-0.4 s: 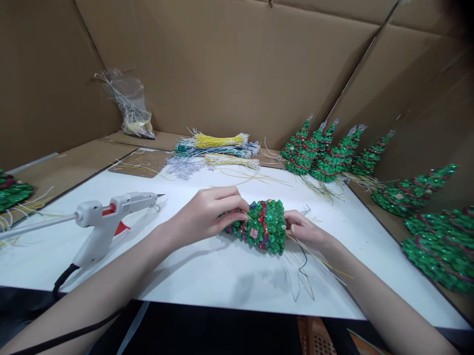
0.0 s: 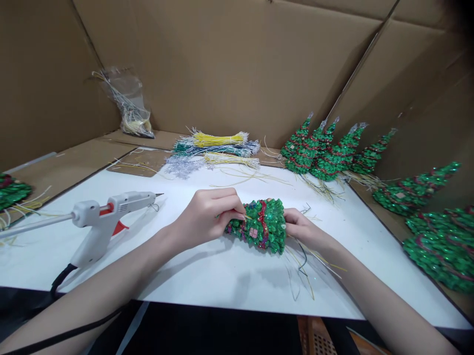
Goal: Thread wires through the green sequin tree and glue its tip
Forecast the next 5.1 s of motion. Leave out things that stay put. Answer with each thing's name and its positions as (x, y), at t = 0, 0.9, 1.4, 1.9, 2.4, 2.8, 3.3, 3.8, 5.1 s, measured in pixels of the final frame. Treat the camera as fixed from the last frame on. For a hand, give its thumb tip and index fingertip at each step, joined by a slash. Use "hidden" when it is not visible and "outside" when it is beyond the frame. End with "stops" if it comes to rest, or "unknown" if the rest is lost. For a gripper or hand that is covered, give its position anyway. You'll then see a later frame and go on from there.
thin yellow wire: (305, 248) (310, 258) (306, 261) (306, 262) (307, 263) (307, 260) (307, 263) (309, 258) (307, 263)
left hand: (241, 209)/(242, 221) (245, 217)/(242, 222) (247, 222)/(240, 225) (248, 220)/(239, 223) (252, 221)/(241, 217) (248, 218)/(240, 222) (254, 219)/(252, 220) (255, 217)/(249, 222) unknown
right hand: (272, 228)/(266, 229) (267, 231)/(274, 232) (269, 229)/(270, 231) (268, 230)/(272, 232) (267, 233)/(276, 233) (266, 231)/(271, 232) (266, 232)/(273, 234) (265, 231)/(268, 234) (266, 233)/(265, 236)

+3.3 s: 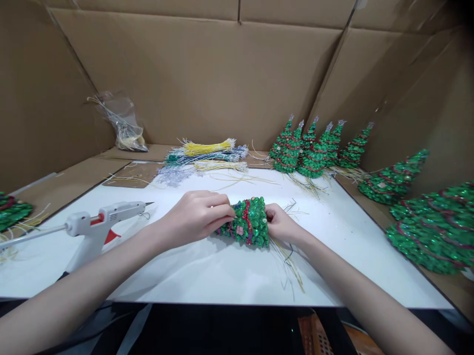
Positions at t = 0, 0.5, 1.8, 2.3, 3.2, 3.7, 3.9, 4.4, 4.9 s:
white hot glue gun: (95, 230) (95, 230) (95, 230) (111, 235) (195, 261) (195, 265) (196, 265) stops

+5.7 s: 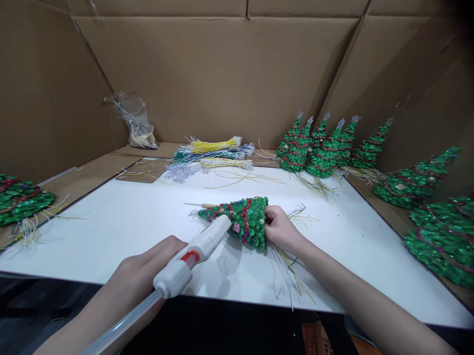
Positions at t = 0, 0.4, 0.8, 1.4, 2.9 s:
left hand: (182, 263)/(194, 262) (185, 260)/(193, 268) (185, 264)/(195, 265) (184, 265)/(188, 272) unknown

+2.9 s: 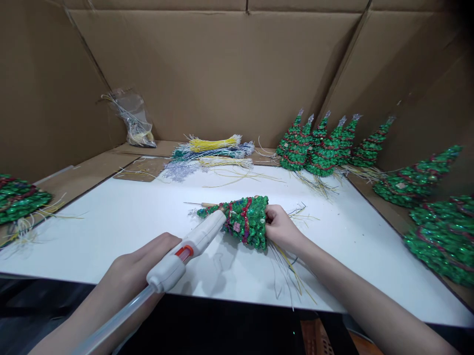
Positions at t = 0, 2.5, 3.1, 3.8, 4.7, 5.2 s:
right hand: (252, 229)/(260, 231) (248, 229)/(253, 232) (248, 227)/(249, 229) (247, 226)/(248, 226) (246, 227)/(252, 229) (248, 229)/(253, 228)

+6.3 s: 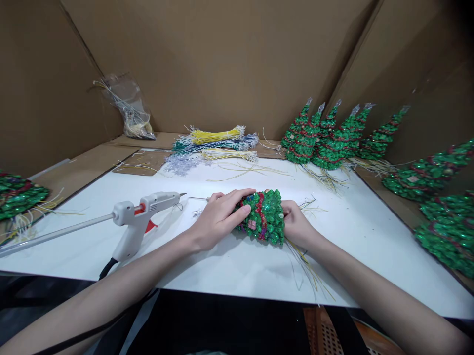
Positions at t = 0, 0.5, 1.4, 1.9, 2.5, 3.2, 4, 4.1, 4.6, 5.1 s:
thin yellow wire: (301, 258) (301, 259) (301, 255) (303, 256) (305, 257) (305, 260) (305, 260) (305, 262) (307, 264) (316, 267)
left hand: (251, 205)/(258, 194) (253, 205)/(259, 195) (233, 207)/(243, 212) (231, 213)/(245, 216) (230, 211)/(243, 214) (231, 213)/(244, 216) (226, 207)/(240, 209) (227, 208)/(241, 210) (233, 215)/(247, 215) (235, 216)/(247, 220)
right hand: (257, 226)/(262, 226) (257, 226)/(263, 226) (257, 226)/(257, 222) (269, 216)/(269, 220) (280, 206)/(290, 219) (283, 211)/(288, 220) (283, 210)/(291, 222) (282, 210)/(289, 221) (283, 211)/(290, 222) (284, 212)/(284, 226)

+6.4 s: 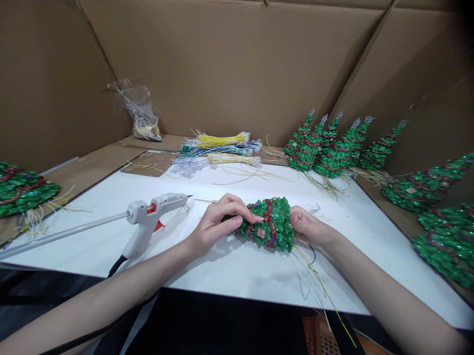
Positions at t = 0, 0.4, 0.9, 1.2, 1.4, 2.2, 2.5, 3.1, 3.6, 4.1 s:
left hand: (243, 220)/(256, 223) (243, 217)/(254, 220) (245, 214)/(255, 223) (245, 215)/(255, 223) (243, 215)/(256, 222) (228, 184)/(228, 187) (227, 181)/(228, 184) (233, 181)/(234, 185) (229, 178)/(231, 184) (233, 179)/(236, 185)

